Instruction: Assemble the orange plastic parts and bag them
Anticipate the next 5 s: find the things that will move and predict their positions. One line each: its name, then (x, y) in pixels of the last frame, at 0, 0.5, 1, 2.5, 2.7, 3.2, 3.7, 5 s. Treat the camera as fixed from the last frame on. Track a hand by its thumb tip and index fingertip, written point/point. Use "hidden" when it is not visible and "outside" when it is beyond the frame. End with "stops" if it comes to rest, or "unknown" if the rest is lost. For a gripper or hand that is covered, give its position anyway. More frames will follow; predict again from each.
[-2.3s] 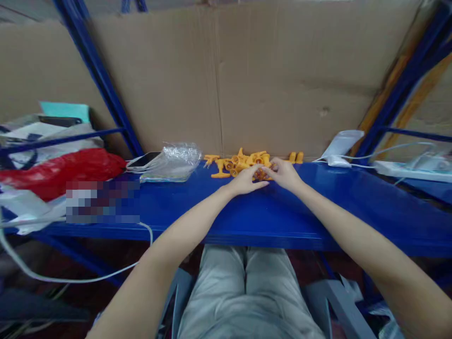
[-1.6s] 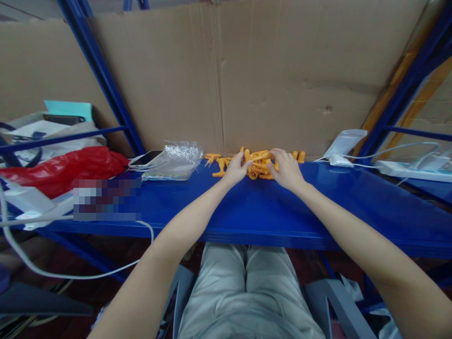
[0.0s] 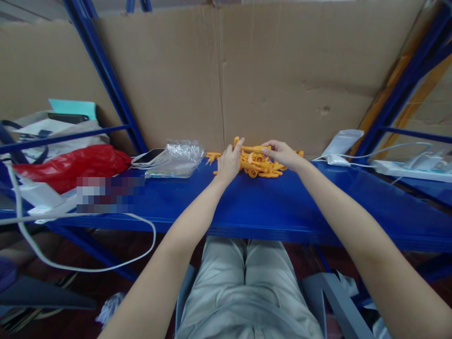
orange T-shaped plastic handle: (247, 148) (250, 151) (248, 152) (251, 157) (251, 157) (253, 157) (255, 163) (252, 159)
left hand: (239, 152)/(243, 138) (242, 154)/(244, 143) (241, 154)/(243, 143) (243, 163)/(245, 154) (244, 162)/(246, 153) (247, 165)/(252, 153) (253, 170)/(255, 159) (242, 166)/(245, 156)
right hand: (256, 149)/(260, 149) (264, 146)/(266, 154) (259, 149)/(262, 151) (262, 155)/(264, 152) (263, 146)/(267, 156) (268, 146)/(274, 158) (272, 145)/(277, 156) (264, 163)/(260, 156)

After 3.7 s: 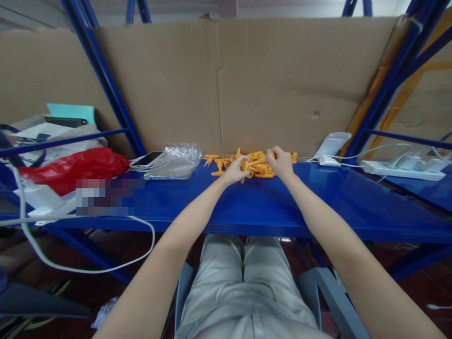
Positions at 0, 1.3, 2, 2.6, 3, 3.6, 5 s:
small orange plastic cap: hidden hidden hidden hidden (271, 159) (286, 168) (290, 161)
left hand: (249, 170)/(251, 160) (239, 167)/(241, 158) (240, 167)/(242, 159) (240, 167)/(242, 158) (241, 167)/(242, 158) (241, 167)/(242, 158) (244, 168)/(245, 160)
right hand: (266, 147)/(271, 157) (259, 164)/(255, 158) (256, 165)/(252, 160) (259, 163)/(255, 160) (266, 160)/(263, 156) (282, 172)/(282, 163) (289, 166)/(293, 166)

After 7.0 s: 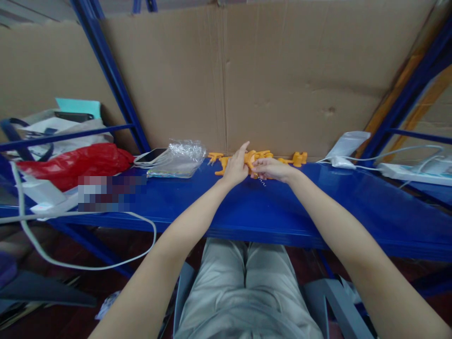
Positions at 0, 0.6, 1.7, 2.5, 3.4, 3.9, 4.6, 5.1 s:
orange T-shaped plastic handle: (251, 160) (262, 145) (263, 149) (217, 147) (222, 154) (218, 154) hidden hidden
orange T-shaped plastic handle: (221, 170) (221, 170) (221, 170) (221, 170) (221, 170) (225, 171) (226, 151) (220, 156)
left hand: (247, 161)/(249, 141) (258, 167)/(258, 168) (256, 166)/(258, 167) (217, 151)/(217, 152) (219, 161)/(223, 160) (230, 171)/(224, 172) (228, 155)/(223, 160) (241, 163)/(244, 162)
right hand: (249, 171)/(253, 169) (257, 154)/(262, 153) (254, 157)/(259, 152) (258, 170)/(255, 169) (260, 174)/(258, 171) (260, 174)/(257, 170) (259, 175)/(257, 169) (258, 164)/(253, 146)

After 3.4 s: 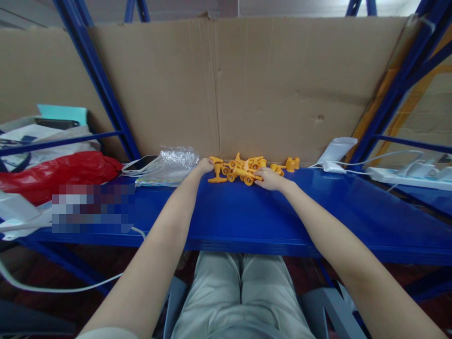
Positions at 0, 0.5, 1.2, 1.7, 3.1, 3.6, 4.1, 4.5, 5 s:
orange T-shaped plastic handle: (218, 176) (218, 178) (219, 158) (213, 163) stops
left hand: (212, 168)/(216, 167) (224, 179)/(218, 179) (221, 162)/(216, 167) (234, 170)/(237, 169) (238, 169)/(243, 168) (238, 170)/(243, 168) (247, 169)/(245, 169) (245, 172)/(242, 173) (243, 173)/(245, 172)
right hand: (254, 180)/(252, 177) (254, 180)/(251, 177) (253, 182)/(251, 175) (251, 171)/(246, 153) (250, 170)/(245, 168) (253, 168)/(246, 168) (253, 163)/(248, 164) (252, 170)/(248, 169) (254, 171)/(250, 169)

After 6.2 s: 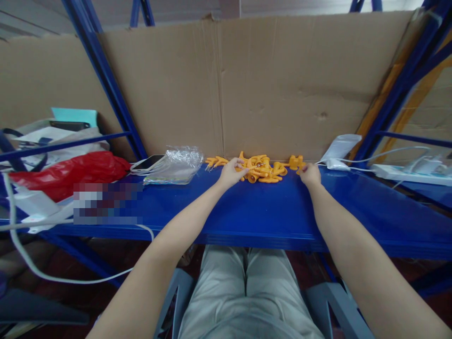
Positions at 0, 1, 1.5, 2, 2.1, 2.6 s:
left hand: (248, 170)/(243, 164) (249, 170)/(245, 165) (248, 170)/(244, 166) (246, 171)/(243, 165) (242, 172)/(243, 165) (238, 172)/(249, 165)
right hand: (300, 171)/(298, 169) (296, 172)/(296, 168) (293, 169)/(294, 167) (303, 160)/(299, 157) (298, 156)/(294, 153) (242, 172)/(253, 179)

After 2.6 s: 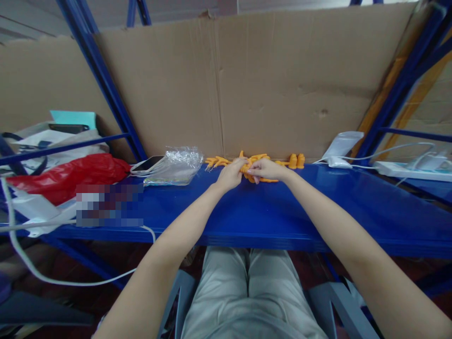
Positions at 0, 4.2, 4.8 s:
orange T-shaped plastic handle: hidden (219, 148) (236, 150)
left hand: (238, 172)/(249, 165) (210, 139)/(213, 140) (254, 167)/(258, 159)
right hand: (243, 172)/(253, 179) (260, 170)/(255, 169) (249, 149)/(244, 151)

